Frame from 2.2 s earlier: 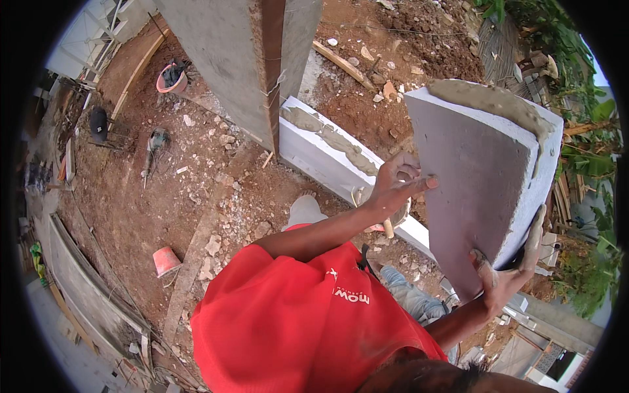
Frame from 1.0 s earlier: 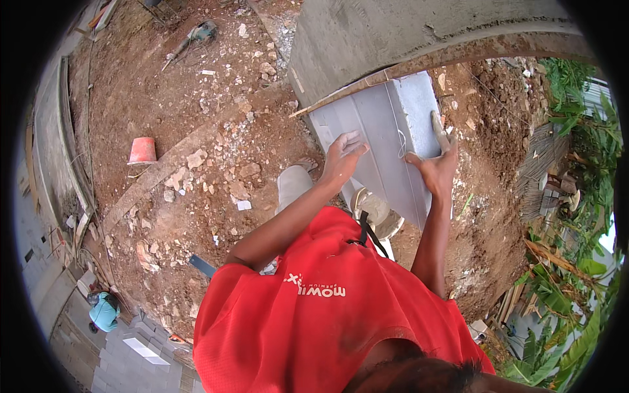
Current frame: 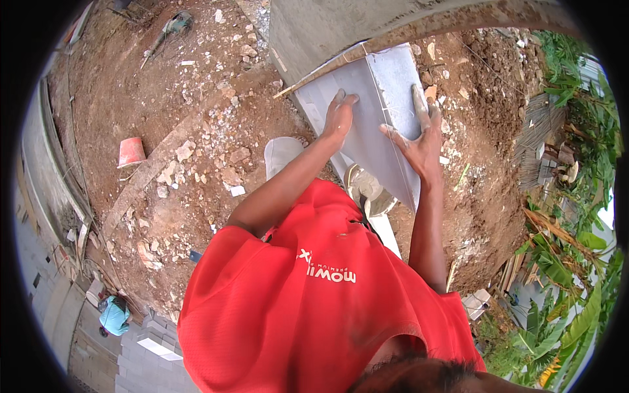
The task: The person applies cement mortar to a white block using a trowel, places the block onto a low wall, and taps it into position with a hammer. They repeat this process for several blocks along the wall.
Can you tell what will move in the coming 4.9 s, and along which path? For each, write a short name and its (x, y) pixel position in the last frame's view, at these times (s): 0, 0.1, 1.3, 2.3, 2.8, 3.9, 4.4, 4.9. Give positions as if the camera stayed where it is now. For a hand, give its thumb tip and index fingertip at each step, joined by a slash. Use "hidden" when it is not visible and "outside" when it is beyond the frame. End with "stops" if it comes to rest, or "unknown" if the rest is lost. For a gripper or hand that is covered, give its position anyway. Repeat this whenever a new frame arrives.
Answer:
large white block: (381, 118) (384, 115) (397, 130) (400, 144) (401, 191) stops
metal claw hammer: hidden hidden hidden hidden hidden hidden (256, 337) (271, 311)
left hand: (354, 96)/(344, 92) (353, 92)/(349, 90) (383, 154)/(434, 139) (382, 143)/(437, 129) (418, 179)/(464, 169) (232, 284)/(235, 281) (211, 316)/(215, 314) (255, 310)/(265, 308)
right hand: (380, 131)/(415, 90) (377, 122)/(413, 84) (404, 213)/(402, 209) (401, 167)/(396, 165) (283, 228)/(283, 223) (215, 233)/(205, 223) (189, 223)/(184, 213) (181, 207)/(185, 203)

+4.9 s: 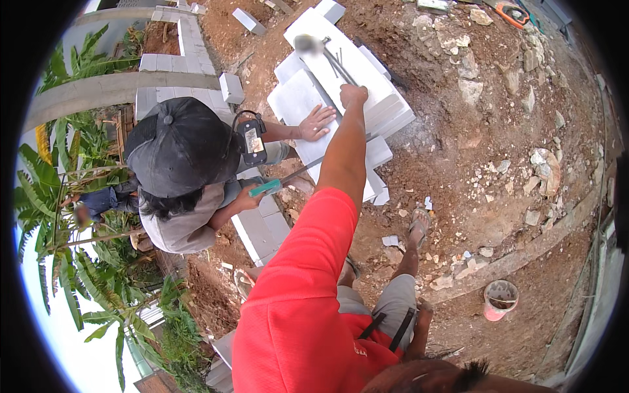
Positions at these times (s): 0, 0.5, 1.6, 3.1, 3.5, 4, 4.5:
metal claw hammer: (339, 67) (429, 85) (237, 284) (227, 322) (226, 325) (214, 342) (236, 384)
left hand: (358, 87)/(341, 91) (423, 127)/(422, 133) (218, 359)/(218, 361) (236, 357)/(244, 363) (237, 357)/(246, 363) (243, 366)/(272, 366) (244, 359)/(269, 355)
right hand: (420, 303)/(420, 297) (443, 272)/(444, 268) (242, 288)/(245, 288) (230, 325)/(232, 325) (228, 326)/(229, 325) (206, 338)/(206, 335) (233, 378)/(234, 373)

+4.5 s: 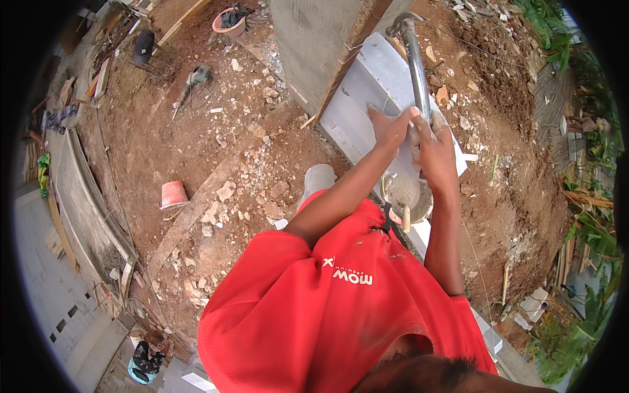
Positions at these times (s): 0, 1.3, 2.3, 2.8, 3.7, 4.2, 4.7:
metal claw hammer: (417, 74) (531, 216) (427, 142) (382, 210) hidden hidden hidden
left hand: (414, 109)/(371, 109) (441, 99)/(434, 62) (415, 84)/(393, 64) (424, 84)/(401, 60) (561, 237)/(565, 240) unknown
right hand: (417, 114)/(416, 123) (483, 228)/(478, 223) (408, 176)/(409, 182) (369, 228)/(375, 230) (238, 224)/(236, 223) (256, 223)/(253, 222) (258, 219)/(254, 217)

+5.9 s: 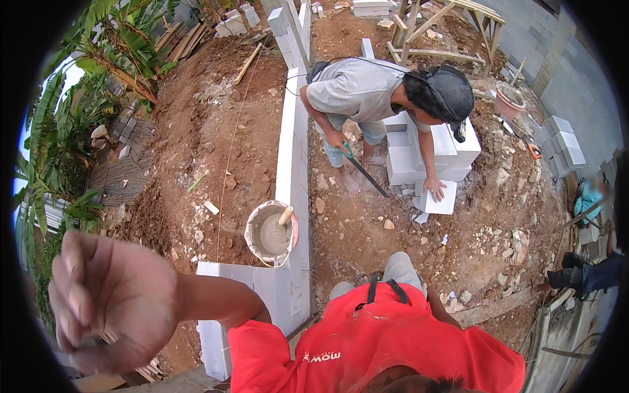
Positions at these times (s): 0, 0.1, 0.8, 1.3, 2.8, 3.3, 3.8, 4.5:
metal claw hammer: hidden hidden (430, 276) (440, 245) hidden hidden hidden hidden
pink mortar bucket with trowel inside: (271, 232) (271, 232) (271, 232) (271, 232) (276, 230) (276, 205) (299, 110) (337, 85)
right hand: (417, 292)/(422, 294) (417, 291)/(421, 294) (426, 287)/(427, 291) (438, 250)/(437, 252) (290, 216)/(293, 216) (263, 198)/(274, 202) (281, 112)/(293, 119) (347, 80)/(348, 88)

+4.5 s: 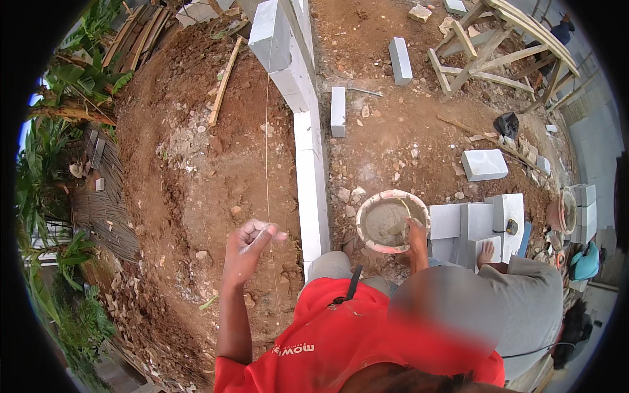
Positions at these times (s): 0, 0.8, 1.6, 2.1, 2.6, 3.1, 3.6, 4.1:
pink mortar bucket with trowel inside: (391, 222) (425, 186) (434, 123) (413, 68) (398, 33) (384, 13) outside outside
left hand: (272, 228)/(276, 229) (352, 59)/(347, 61) (331, 77)/(327, 80) (332, 11)/(330, 14) (318, 6)/(314, 9) outside outside outside
right hand: (408, 217)/(404, 221) (448, 192)/(442, 185) (447, 122)/(446, 121) (429, 71)/(428, 70) (415, 36)/(414, 35) (395, 11)/(394, 10) outside outside

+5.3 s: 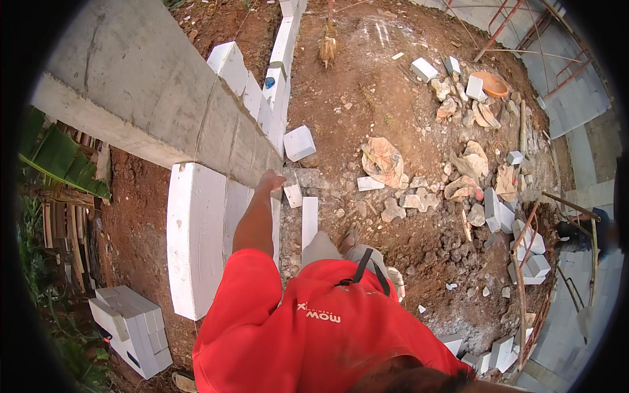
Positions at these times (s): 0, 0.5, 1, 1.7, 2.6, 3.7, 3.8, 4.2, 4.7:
pink mortar bucket with trowel inside: (394, 284) (407, 211) (401, 139) (386, 63) (382, 40) (384, 42) (384, 42) (384, 42) hidden
left hand: (284, 178)/(275, 176) (301, 107)/(297, 109) (296, 69)/(292, 72) (286, 63)/(285, 66) (303, 38)/(302, 42) (354, 44)/(352, 45) (359, 49)/(356, 51) (399, 71)/(398, 71) (505, 125)/(502, 127)
right hand: (409, 282)/(408, 284) (426, 230)/(426, 231) (414, 160)/(414, 160) (399, 64)/(397, 65) (373, 41)/(374, 46) (384, 119)/(381, 122) (386, 131)/(384, 135) (396, 155)/(394, 157) (454, 189)/(452, 189)

